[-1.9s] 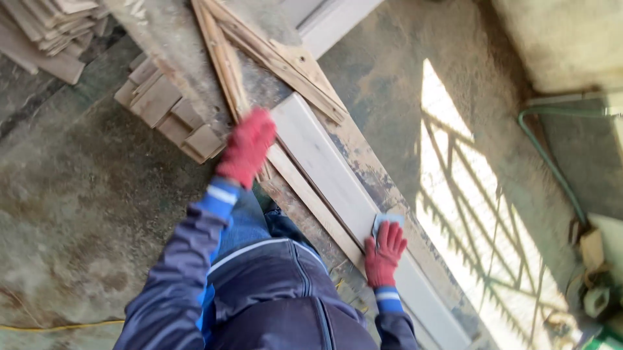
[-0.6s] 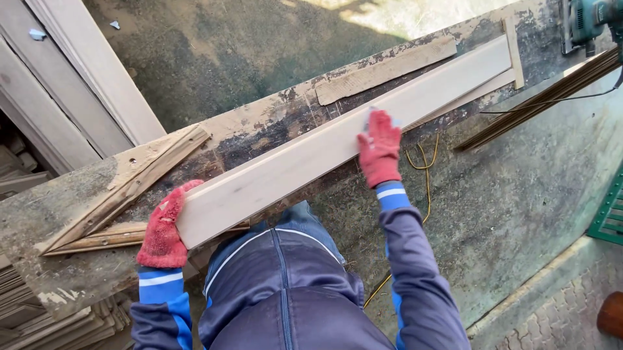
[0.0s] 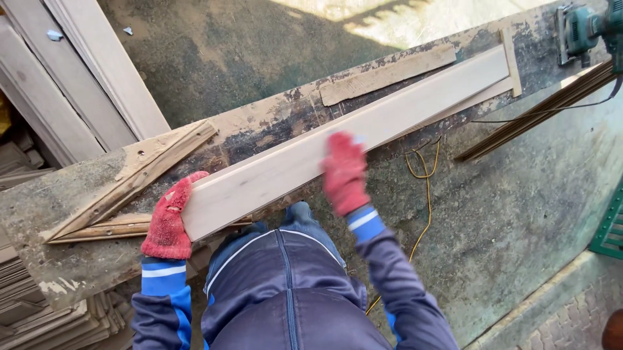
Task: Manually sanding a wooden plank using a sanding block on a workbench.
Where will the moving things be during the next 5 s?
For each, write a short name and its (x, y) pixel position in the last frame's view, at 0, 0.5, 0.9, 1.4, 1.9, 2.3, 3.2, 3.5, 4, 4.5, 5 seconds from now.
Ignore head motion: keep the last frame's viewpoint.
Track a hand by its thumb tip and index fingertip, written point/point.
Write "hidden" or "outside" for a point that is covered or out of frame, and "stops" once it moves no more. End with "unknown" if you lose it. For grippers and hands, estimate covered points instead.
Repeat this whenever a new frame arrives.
long pale wooden plank: (355, 138) (350, 139) (347, 142) (342, 146) (348, 141) (351, 138) (348, 137) (347, 139) (347, 141) (356, 134) (360, 135)
light blue sanding block: (347, 145) (327, 132) (348, 126) (344, 127) (309, 159) (202, 191) (215, 194) (170, 209) (256, 161) (302, 152) (308, 159)
left hand: (184, 178)/(194, 171) (148, 180)/(188, 164) (141, 190)/(192, 170) (138, 192)/(189, 170) (139, 189)/(185, 167) (130, 185)/(180, 160) (117, 194)/(164, 156) (119, 199)/(167, 163) (161, 191)/(184, 169) (202, 195)/(192, 193) (271, 169)/(260, 150)
right hand: (324, 169)/(330, 141) (296, 162)/(316, 129) (313, 154)/(328, 120) (319, 158)/(331, 124) (294, 201)/(295, 163) (207, 260)/(188, 207) (215, 254)/(198, 205) (190, 251)/(167, 230) (248, 205)/(243, 166) (288, 186)/(287, 157) (295, 186)/(301, 157)

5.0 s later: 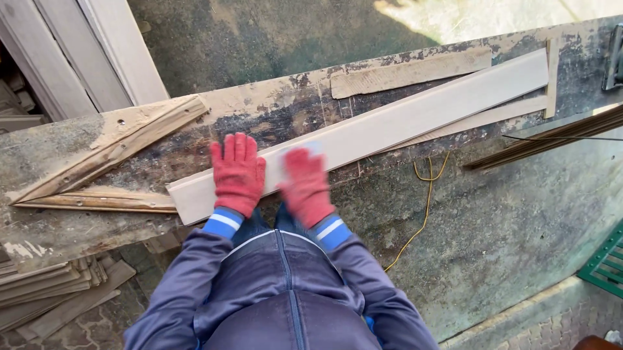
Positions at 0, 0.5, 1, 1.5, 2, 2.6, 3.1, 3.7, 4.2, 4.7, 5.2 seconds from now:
long pale wooden plank: (365, 134) (371, 130) (364, 134) (360, 137) (352, 140) (348, 139) (346, 137) (350, 140) (355, 139) (363, 135) (360, 139)
light blue sanding block: (302, 157) (316, 160) (313, 161) (343, 131) (385, 128) (337, 142) (347, 143) (325, 141) (449, 105) (379, 121) (377, 124)
left hand: (258, 162)/(249, 140) (256, 156)/(244, 135) (250, 156)/(239, 137) (249, 156)/(238, 138) (245, 156)/(233, 139) (238, 159)/(225, 142) (239, 159)/(225, 142) (246, 158)/(229, 141) (257, 154)/(238, 133) (313, 125)/(285, 110) (314, 127)/(287, 110)
right hand: (283, 183)/(294, 152) (309, 183)/(307, 170) (309, 191)/(306, 178) (323, 162)/(332, 130) (356, 147)/(364, 124) (317, 166)/(321, 141) (329, 169)/(331, 145) (310, 165)/(313, 141) (429, 115)/(438, 97) (376, 149)/(375, 121) (376, 152)/(375, 125)

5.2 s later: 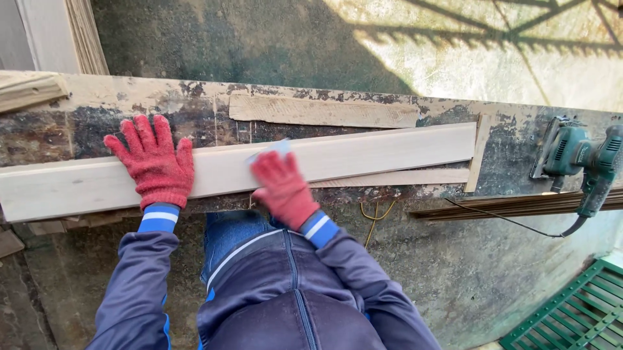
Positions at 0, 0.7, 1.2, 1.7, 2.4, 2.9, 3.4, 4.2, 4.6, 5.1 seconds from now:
long pale wooden plank: (248, 167) (246, 168) (251, 167) (248, 166) (238, 165) (237, 166) (231, 167) (215, 169) (219, 168) (230, 168)
light blue sanding block: (271, 156) (332, 152) (299, 165) (292, 167) (355, 169) (370, 155) (355, 154) (311, 161) (224, 156) (190, 164)
left hand: (190, 141)/(158, 114) (189, 140)/(157, 113) (189, 141)/(158, 114) (187, 141)/(159, 118) (185, 139)/(158, 117) (184, 139)/(159, 117) (146, 146)/(107, 119) (66, 157)/(26, 134) (58, 158)/(26, 135) (69, 157)/(23, 130)
right hand: (265, 185)/(266, 156) (316, 175)/(317, 151) (287, 190)/(287, 165) (280, 189)/(282, 163) (327, 178)/(338, 161) (344, 165)/(352, 148) (331, 167)/(338, 153) (275, 172)/(297, 151) (201, 190)/(202, 166) (181, 199)/(175, 169)

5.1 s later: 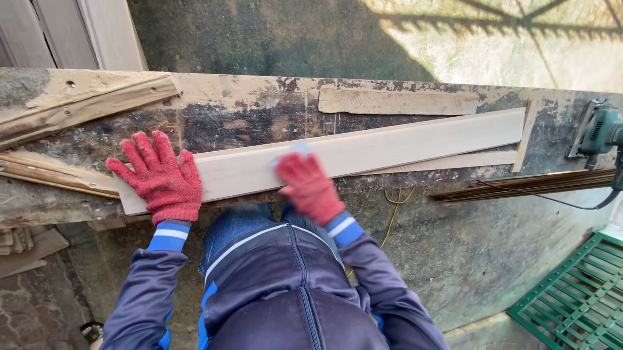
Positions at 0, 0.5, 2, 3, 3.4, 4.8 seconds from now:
long pale wooden plank: (329, 157) (325, 159) (317, 157) (312, 158) (296, 159) (290, 158)
light blue sanding block: (292, 156) (275, 166) (274, 145) (320, 151) (205, 155) (247, 156)
left hand: (188, 153)/(157, 129) (189, 153)/(157, 130) (186, 152)/(156, 133) (140, 151)/(95, 141) (131, 152)/(83, 141) (135, 152)/(89, 138)
right hand: (285, 188)/(280, 161) (271, 197)/(265, 171) (256, 183)/(264, 149) (309, 190)/(301, 161) (215, 202)/(195, 173) (235, 196)/(219, 170)

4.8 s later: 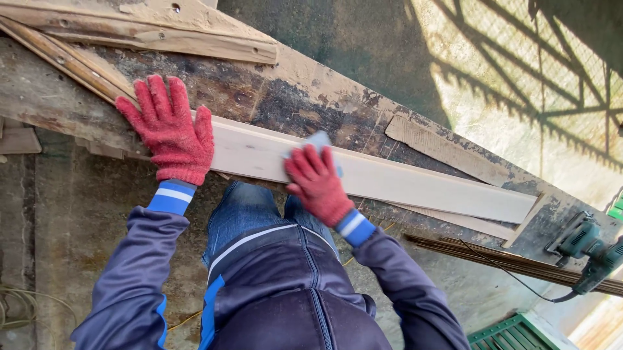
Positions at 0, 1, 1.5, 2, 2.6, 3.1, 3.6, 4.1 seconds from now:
long pale wooden plank: (355, 173) (366, 179) (388, 181) (411, 185) (406, 185) (403, 182) (397, 181) (382, 177)
light blue sanding block: (313, 154) (378, 160) (415, 178) (473, 197) (483, 207) (488, 212) (485, 199) (513, 203)
left hand: (209, 107)/(177, 76) (207, 109)/(185, 79) (378, 152)/(387, 126) (392, 154)/(393, 127) (387, 153)/(390, 127) (385, 154)/(377, 127) (378, 152)/(373, 128) (358, 148)/(354, 124)
right hand: (284, 186)/(283, 157) (343, 182)/(363, 156) (388, 197)/(406, 172) (449, 207)/(472, 192) (460, 216)/(484, 201) (470, 218)/(491, 204) (469, 207)/(490, 194) (488, 202)/(516, 195)

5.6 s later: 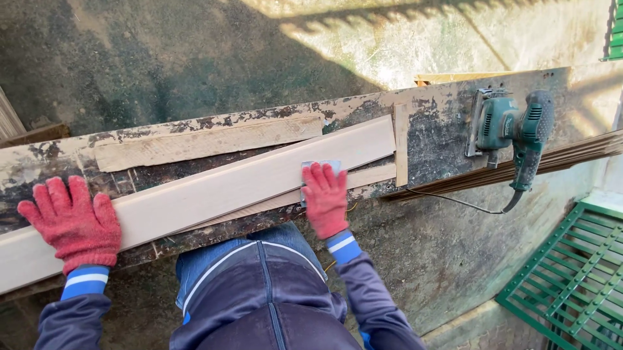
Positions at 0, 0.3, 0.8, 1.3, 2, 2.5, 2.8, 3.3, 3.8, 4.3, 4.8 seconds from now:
long pale wooden plank: (185, 201) (182, 202) (185, 203) (183, 205) (163, 214) (140, 224) (132, 228) (142, 225) (202, 202) (213, 193) (213, 193)
light blue sanding block: (321, 171) (381, 143) (394, 135) (385, 150) (370, 146) (226, 173) (213, 186) (313, 161) (385, 132) (378, 142) (374, 142)
left hand: (102, 197)/(73, 179) (105, 197)/(76, 180) (103, 198)/(76, 182) (104, 200)/(75, 182) (103, 201)/(72, 182) (90, 207)/(60, 189) (91, 207)/(65, 188) (100, 205)/(64, 188) (222, 183)/(195, 163) (218, 183)/(196, 164) (238, 191)/(202, 163)
right hand: (311, 182)/(315, 160) (360, 154)/(367, 133) (374, 137)/(389, 120) (365, 158)/(373, 139) (344, 154)/(355, 134) (212, 204)/(208, 181) (197, 214)/(194, 189) (290, 183)/(287, 164) (359, 149)/(362, 130) (362, 157)/(363, 138) (354, 159)/(355, 140)

